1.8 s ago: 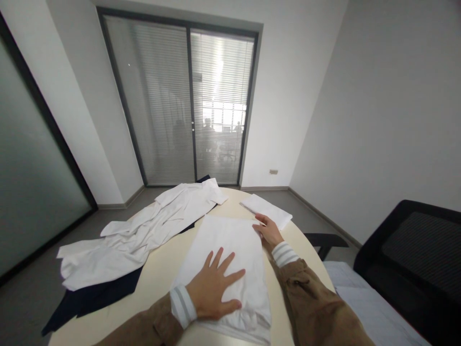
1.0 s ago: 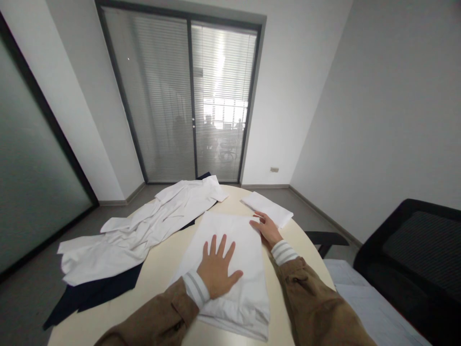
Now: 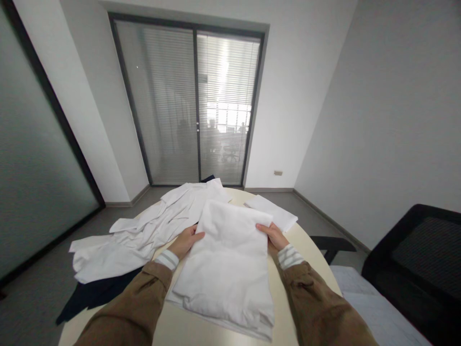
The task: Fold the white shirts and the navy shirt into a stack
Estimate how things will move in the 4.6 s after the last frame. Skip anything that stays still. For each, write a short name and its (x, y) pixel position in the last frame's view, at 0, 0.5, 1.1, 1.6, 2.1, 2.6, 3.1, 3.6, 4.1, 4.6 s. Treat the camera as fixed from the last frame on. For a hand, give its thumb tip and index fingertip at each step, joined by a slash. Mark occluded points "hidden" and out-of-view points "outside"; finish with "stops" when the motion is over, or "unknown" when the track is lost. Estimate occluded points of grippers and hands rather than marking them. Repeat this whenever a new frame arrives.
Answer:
white shirt: (227, 264) (226, 256) (230, 252) (233, 252) (231, 250) (230, 249) (226, 253) stops
left hand: (208, 234)/(209, 226) (204, 233)/(205, 223) (206, 234)/(205, 227) (206, 233)/(206, 226) (201, 236)/(195, 233) (205, 232)/(207, 223) (225, 276)/(229, 245) (224, 263)/(227, 252) (224, 252)/(219, 234) (214, 245)/(204, 230)
right hand: (256, 226)/(253, 219) (251, 241)/(245, 226) (253, 234)/(251, 226) (254, 231)/(251, 226) (258, 219)/(253, 217) (251, 228)/(249, 222) (230, 242)/(230, 229) (227, 250)/(226, 235) (227, 256)/(227, 236) (236, 245)/(242, 231)

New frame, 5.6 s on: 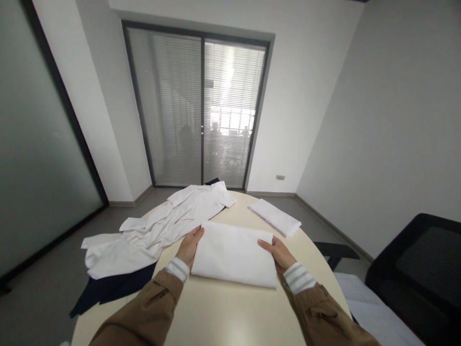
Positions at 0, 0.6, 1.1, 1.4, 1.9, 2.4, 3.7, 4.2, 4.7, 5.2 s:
white shirt: (234, 254) (237, 249) (272, 204) (275, 211) (273, 209) (279, 212) stops
white shirt: (160, 227) (160, 227) (160, 227) (160, 227) (160, 227) (160, 227) (192, 238) (213, 249) (229, 259) (229, 257)
left hand: (206, 229)/(207, 226) (207, 229)/(203, 223) (215, 246)/(215, 235) (215, 246)/(215, 234) (214, 248)/(216, 235) (190, 227)/(190, 216) (211, 231)/(205, 211) (225, 264)/(219, 245) (228, 248)/(219, 228) (202, 227)/(207, 220)
right hand: (258, 242)/(255, 238) (260, 244)/(255, 236) (288, 206)/(290, 202) (287, 215)/(287, 212) (268, 203)/(272, 197) (258, 218)/(256, 208) (252, 230)/(247, 225) (254, 227)/(256, 216) (253, 228)/(252, 217) (253, 230)/(249, 220)

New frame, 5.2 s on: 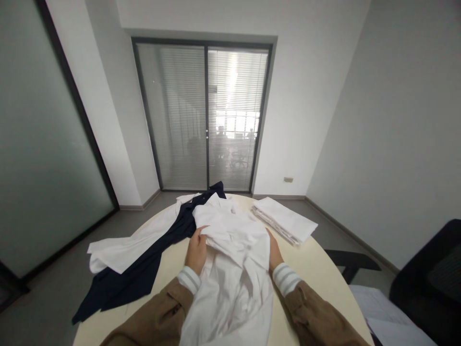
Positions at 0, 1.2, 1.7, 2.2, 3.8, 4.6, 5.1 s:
white shirt: (232, 264) (223, 270) (226, 270) (227, 266) (230, 258) (230, 254) (230, 265)
left hand: (203, 233)/(208, 226) (184, 227)/(175, 215) (185, 234)/(178, 217) (174, 229)/(174, 225) (180, 230)/(189, 221) (196, 232)/(197, 226) (197, 289)/(207, 251)
right hand: (257, 236)/(253, 226) (255, 314)/(240, 257) (252, 345)/(249, 341) (287, 281)/(291, 291) unknown

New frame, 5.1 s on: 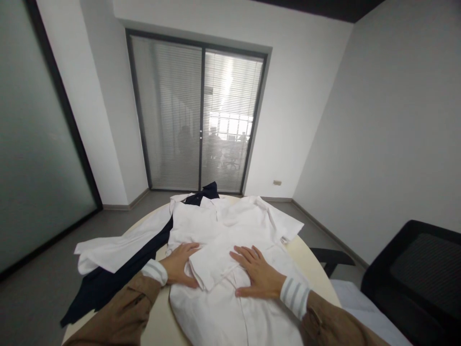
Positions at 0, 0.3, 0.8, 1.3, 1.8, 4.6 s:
white shirt: (227, 262) (228, 267) (231, 272) (230, 271) (230, 270) (224, 256)
left hand: (193, 287)/(202, 250) (182, 296)/(196, 252) (195, 250)/(197, 245) (177, 232)/(172, 220) (178, 225)/(176, 220) (191, 268)/(188, 268)
right hand: (239, 299)/(231, 253) (244, 301)/(232, 257) outside outside (226, 303)/(224, 290) unknown

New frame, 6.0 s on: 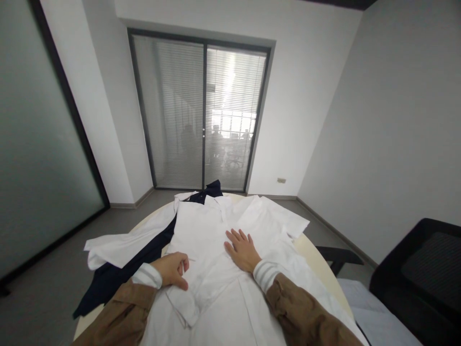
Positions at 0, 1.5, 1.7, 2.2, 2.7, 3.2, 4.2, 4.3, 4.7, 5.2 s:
white shirt: (229, 267) (242, 264) (243, 263) (238, 252) (243, 247) (243, 253) (242, 254) (242, 255) (245, 259) (247, 259)
left hand: (184, 289)/(185, 271) (209, 234)/(209, 223) (202, 232)/(201, 224) (194, 229)/(194, 217) (210, 232)/(210, 222) (216, 239)/(214, 232) (221, 248)/(225, 250) (222, 250)/(225, 252) (220, 276)/(236, 275) (232, 303)/(232, 302)
right hand: (225, 245)/(226, 233) (206, 265)/(206, 247) (208, 260)/(206, 247) (201, 221)/(200, 211) (199, 212)/(200, 207) (207, 214)/(214, 206) (215, 217)/(225, 209) (215, 223)/(225, 213) (221, 233)/(225, 218) (222, 233)/(219, 230)

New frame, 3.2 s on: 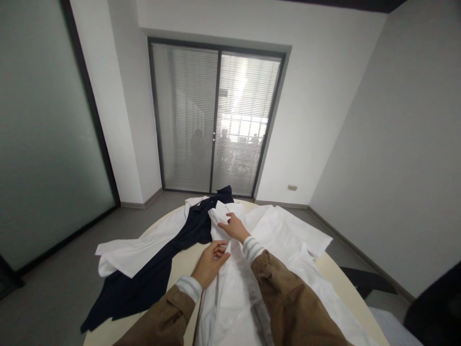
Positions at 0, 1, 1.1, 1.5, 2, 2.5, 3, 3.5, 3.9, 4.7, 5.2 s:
white shirt: (259, 271) (258, 272) (258, 274) (263, 279) (265, 280) (266, 281) (264, 282) stops
left hand: (231, 254)/(228, 245) (236, 266)/(240, 267) (238, 268)/(241, 270) (237, 300)/(255, 301) (252, 336)/(252, 335) (263, 341)/(267, 341) outside/(273, 335) outside outside/(274, 334) (244, 341)/(250, 291) (246, 311)/(247, 278)
right hand: (219, 223)/(226, 214) (228, 227)/(237, 218) (228, 234)/(238, 222) (235, 246)/(238, 229) (236, 247)/(232, 242) (238, 247)/(235, 240) (239, 246)/(237, 238) (234, 253)/(229, 241) (233, 267)/(229, 249) (299, 241)/(302, 243) (295, 247)/(299, 247)

